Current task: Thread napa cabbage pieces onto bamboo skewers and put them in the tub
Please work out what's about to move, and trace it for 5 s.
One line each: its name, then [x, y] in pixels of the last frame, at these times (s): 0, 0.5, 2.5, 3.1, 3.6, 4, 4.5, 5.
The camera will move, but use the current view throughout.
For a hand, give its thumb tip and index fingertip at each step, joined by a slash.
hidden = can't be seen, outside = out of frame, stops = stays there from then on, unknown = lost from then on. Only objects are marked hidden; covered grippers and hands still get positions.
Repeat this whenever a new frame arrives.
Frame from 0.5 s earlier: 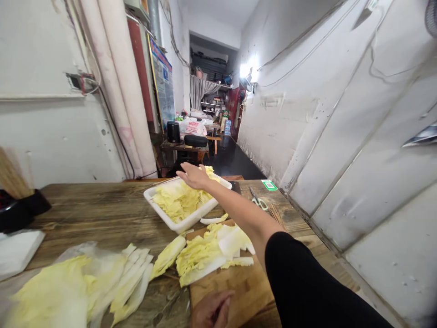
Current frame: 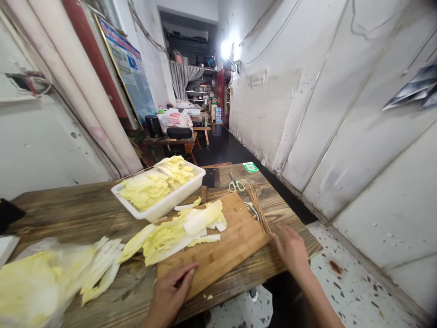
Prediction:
bamboo skewer: hidden [262, 217] hidden outside [248, 323] outside outside outside
broad napa cabbage piece: [164, 245] [164, 245] [167, 291] [214, 326] outside outside outside outside
left hand: [194, 270]/[197, 265] [196, 271]/[197, 267] [169, 259]/[166, 250] [215, 321]/[224, 317] [206, 313]/[206, 313] [210, 313]/[210, 311] [212, 317]/[210, 311] outside/[219, 327]
right hand: [274, 232]/[273, 226] [270, 236]/[270, 239] unknown

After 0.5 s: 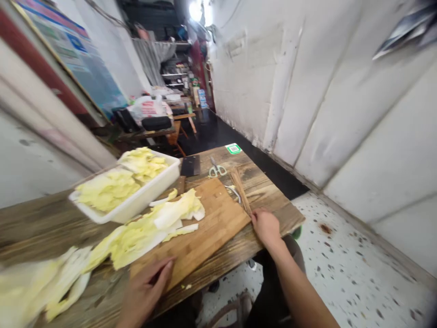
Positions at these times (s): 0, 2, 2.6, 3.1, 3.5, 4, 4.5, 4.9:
bamboo skewer: [244, 199] hidden [214, 315] [209, 316] [210, 322] [213, 324] outside outside
broad napa cabbage piece: [134, 246] [125, 296] [177, 322] outside outside outside outside outside
left hand: [171, 265]/[175, 260] [110, 267]/[121, 254] [174, 319]/[187, 312] [161, 315]/[173, 308] [165, 314]/[176, 306] [171, 317]/[177, 306] outside/[183, 322] outside

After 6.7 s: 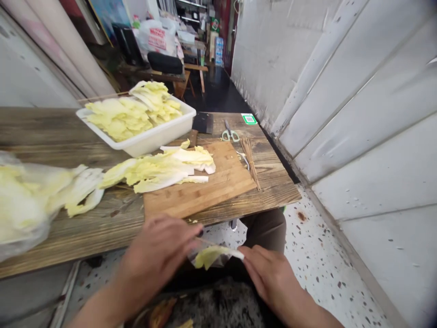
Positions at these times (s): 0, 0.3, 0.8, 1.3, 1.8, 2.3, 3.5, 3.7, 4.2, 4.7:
bamboo skewer: [236, 253] [231, 238] [239, 233] [239, 260] [239, 263] [239, 261] stops
broad napa cabbage piece: [217, 255] [226, 240] [231, 234] [238, 255] [238, 258] [239, 257] [240, 257] stops
napa cabbage piece: [158, 180] [166, 175] [168, 180] [173, 245] [181, 246] [181, 245] [183, 245] [183, 245] [184, 245] [188, 245]
left hand: [196, 238]/[200, 225] [171, 178]/[168, 174] [175, 184]/[174, 186] [149, 264]/[167, 253] [160, 261]/[173, 254] [166, 257]/[176, 242] [167, 257]/[177, 243] [167, 257]/[177, 244] [165, 256]/[177, 243] [170, 257]/[183, 252]
right hand: [244, 260]/[235, 263] [252, 251]/[238, 240] [254, 246]/[240, 232] [261, 263]/[248, 249] [261, 268]/[248, 252] [261, 267]/[249, 251] [260, 268]/[248, 252] [260, 267]/[248, 251] [260, 268]/[249, 252] [264, 270]/[251, 254]

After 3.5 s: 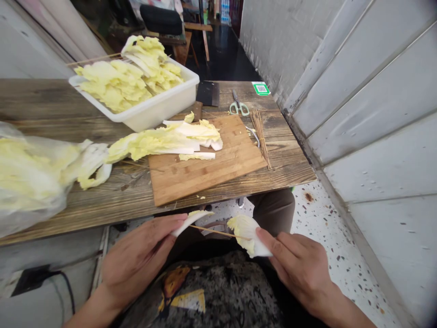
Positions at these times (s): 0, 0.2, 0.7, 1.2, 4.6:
bamboo skewer: [249, 239] [249, 238] [250, 239] [251, 238] [248, 216]
broad napa cabbage piece: [249, 234] [249, 234] [249, 234] [252, 235] [256, 214]
napa cabbage piece: [190, 220] [190, 220] [191, 221] [195, 221] [243, 202]
left hand: [174, 231]/[184, 218] [174, 231]/[184, 219] [173, 230]/[185, 219] [178, 231]/[190, 227] [152, 191]/[162, 172]
right hand: [270, 246]/[258, 230] [270, 245]/[258, 230] [271, 246]/[258, 231] [274, 248]/[260, 232] [269, 223]/[261, 208]

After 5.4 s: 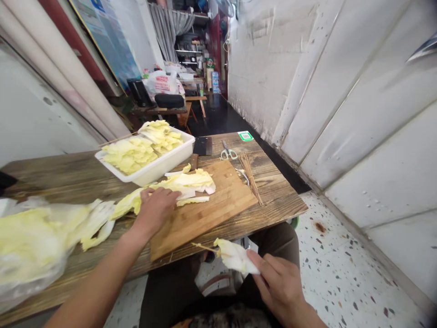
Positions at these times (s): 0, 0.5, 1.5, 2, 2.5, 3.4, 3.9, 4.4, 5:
bamboo skewer: [239, 261] [235, 279] [237, 275] [239, 276] [240, 273] [244, 291] [244, 298] [233, 281] [247, 263]
broad napa cabbage piece: [247, 261] [245, 278] [243, 272] [246, 272] [245, 268] [248, 284] [243, 289] [224, 275] [252, 264]
napa cabbage piece: [230, 254] [226, 270] [225, 267] [229, 268] [229, 266] [231, 280] [225, 286] [211, 275] [240, 258]
napa cabbage piece: [178, 194] [177, 255] [186, 255] [189, 255] [196, 255] [200, 269] [201, 269] [201, 269] [227, 252]
left hand: [174, 198]/[178, 198] [165, 276]/[176, 259] [166, 277]/[183, 256] [171, 279]/[189, 259] [184, 274]/[194, 263] [180, 305]/[195, 281] unknown
right hand: [257, 265]/[249, 252] [259, 285]/[248, 265] [256, 282]/[246, 264] [261, 281]/[249, 266] [258, 278]/[248, 264] [265, 294]/[251, 280] [260, 299]/[245, 285] [237, 281]/[227, 267] [264, 269]/[255, 255]

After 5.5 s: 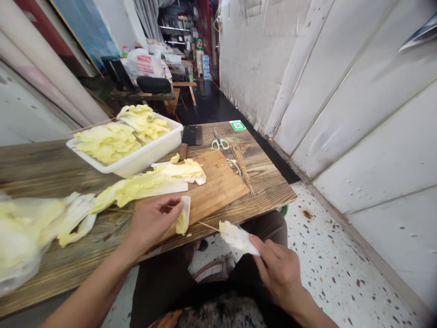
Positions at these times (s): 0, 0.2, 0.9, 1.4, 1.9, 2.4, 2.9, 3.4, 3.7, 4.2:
bamboo skewer: [246, 242] [237, 244] [232, 250] [236, 255] [236, 264] [238, 267] [238, 270] [238, 271] [237, 271] [235, 276]
broad napa cabbage piece: [249, 243] [243, 247] [238, 251] [241, 252] [241, 261] [242, 263] [244, 265] [242, 265] [241, 265] [235, 270]
napa cabbage piece: [238, 238] [230, 241] [225, 246] [229, 248] [228, 257] [229, 258] [230, 260] [229, 260] [227, 262] [222, 265]
napa cabbage piece: [227, 232] [219, 236] [213, 242] [218, 245] [216, 254] [217, 255] [218, 259] [217, 258] [215, 260] [211, 264]
narrow napa cabbage strip: [184, 215] [181, 244] [180, 230] [185, 237] [193, 238] [193, 240] [193, 243] [194, 244] [192, 245] [196, 251]
left hand: [184, 203]/[184, 201] [179, 227]/[178, 217] [169, 246]/[178, 233] [171, 257]/[184, 238] [170, 264]/[182, 251] [172, 266]/[183, 247] [172, 268]/[183, 258] [170, 273]/[186, 262] [167, 279]/[186, 266] [162, 295]/[190, 273]
right hand: [258, 248]/[251, 236] [252, 252]/[245, 240] [248, 258]/[240, 245] [253, 260]/[244, 246] [254, 271]/[244, 255] [256, 273]/[245, 258] [258, 276]/[245, 261] [257, 275]/[244, 261] [256, 275]/[243, 261] [250, 280]/[237, 268]

